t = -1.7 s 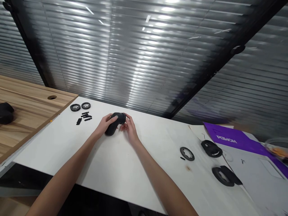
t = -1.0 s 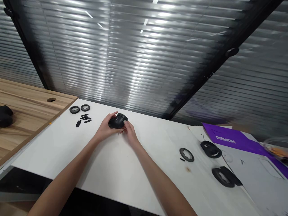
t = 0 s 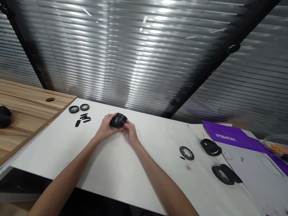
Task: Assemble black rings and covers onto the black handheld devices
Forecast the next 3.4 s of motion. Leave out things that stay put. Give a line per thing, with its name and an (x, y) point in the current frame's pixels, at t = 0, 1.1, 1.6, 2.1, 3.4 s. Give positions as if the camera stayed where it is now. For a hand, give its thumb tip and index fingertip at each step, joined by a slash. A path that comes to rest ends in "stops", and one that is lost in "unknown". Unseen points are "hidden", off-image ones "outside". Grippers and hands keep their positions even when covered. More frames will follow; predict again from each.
left hand: (122, 128)/(119, 114) (120, 126)/(115, 110) (112, 112)/(114, 112) (110, 114)/(119, 114) (107, 119)/(115, 115)
right hand: (123, 122)/(121, 126) (130, 117)/(126, 123) (129, 117)/(124, 114) (133, 112)/(119, 115) (118, 125)/(121, 116)

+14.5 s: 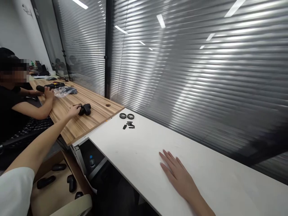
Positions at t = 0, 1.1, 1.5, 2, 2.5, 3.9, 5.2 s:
black handheld device: (81, 110) (135, 135) (174, 154) (174, 156) (172, 154) (180, 171) (183, 177)
black plastic cover: outside outside outside outside hidden (188, 165) (191, 173)
right hand: (162, 165)/(157, 153) (176, 163)/(170, 157) (182, 164)/(178, 160) outside outside (188, 152)/(181, 156) (190, 161)/(175, 156)

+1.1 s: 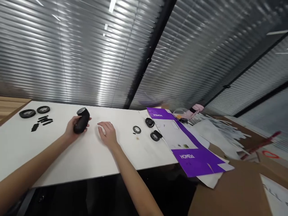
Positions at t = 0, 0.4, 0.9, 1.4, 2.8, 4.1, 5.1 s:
black handheld device: (44, 128) (87, 123) (88, 124) (88, 124) (93, 132) (95, 136) (93, 138)
black plastic cover: (158, 134) (158, 134) (158, 134) hidden (103, 123) (104, 128) (104, 131)
right hand: (98, 127)/(95, 125) (101, 125)/(99, 124) (156, 121)/(156, 125) (151, 120)/(152, 125) (101, 115)/(100, 120) (103, 120)/(95, 123) (100, 124)/(93, 124)

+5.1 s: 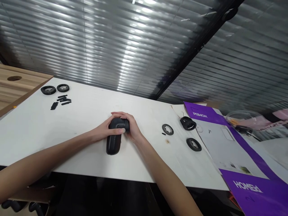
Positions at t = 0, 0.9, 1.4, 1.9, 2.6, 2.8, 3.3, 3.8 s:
black handheld device: (114, 136) (114, 135) (117, 129) (119, 126) (116, 127) stops
left hand: (126, 129)/(124, 118) (125, 122)/(123, 109) (123, 117)/(112, 110) (126, 129)/(124, 122) (124, 126)/(117, 132) (122, 124)/(117, 131) stops
right hand: (122, 115)/(113, 114) (123, 110)/(118, 121) (127, 106)/(118, 114) (126, 107)/(118, 113) (128, 113)/(119, 118) (127, 113)/(119, 118) (126, 112)/(117, 113) (129, 110)/(119, 115)

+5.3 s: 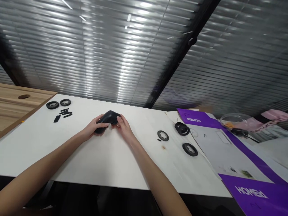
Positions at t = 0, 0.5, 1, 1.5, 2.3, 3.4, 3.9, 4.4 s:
black plastic cover: (117, 118) (114, 115) (115, 116) (117, 118) (117, 119) (116, 116) (102, 109) (103, 108)
left hand: (110, 124)/(110, 118) (108, 120)/(106, 121) (109, 120)/(107, 121) (112, 126)/(110, 120) (111, 124)/(109, 118) (108, 117)/(107, 110) (104, 113)/(99, 105) (107, 115)/(101, 106)
right hand: (117, 115)/(114, 117) (112, 118)/(114, 111) (113, 118)/(114, 112) (118, 115)/(115, 116) (119, 115)/(115, 118) (120, 113)/(113, 121) (107, 121)/(110, 125) (109, 121)/(112, 125)

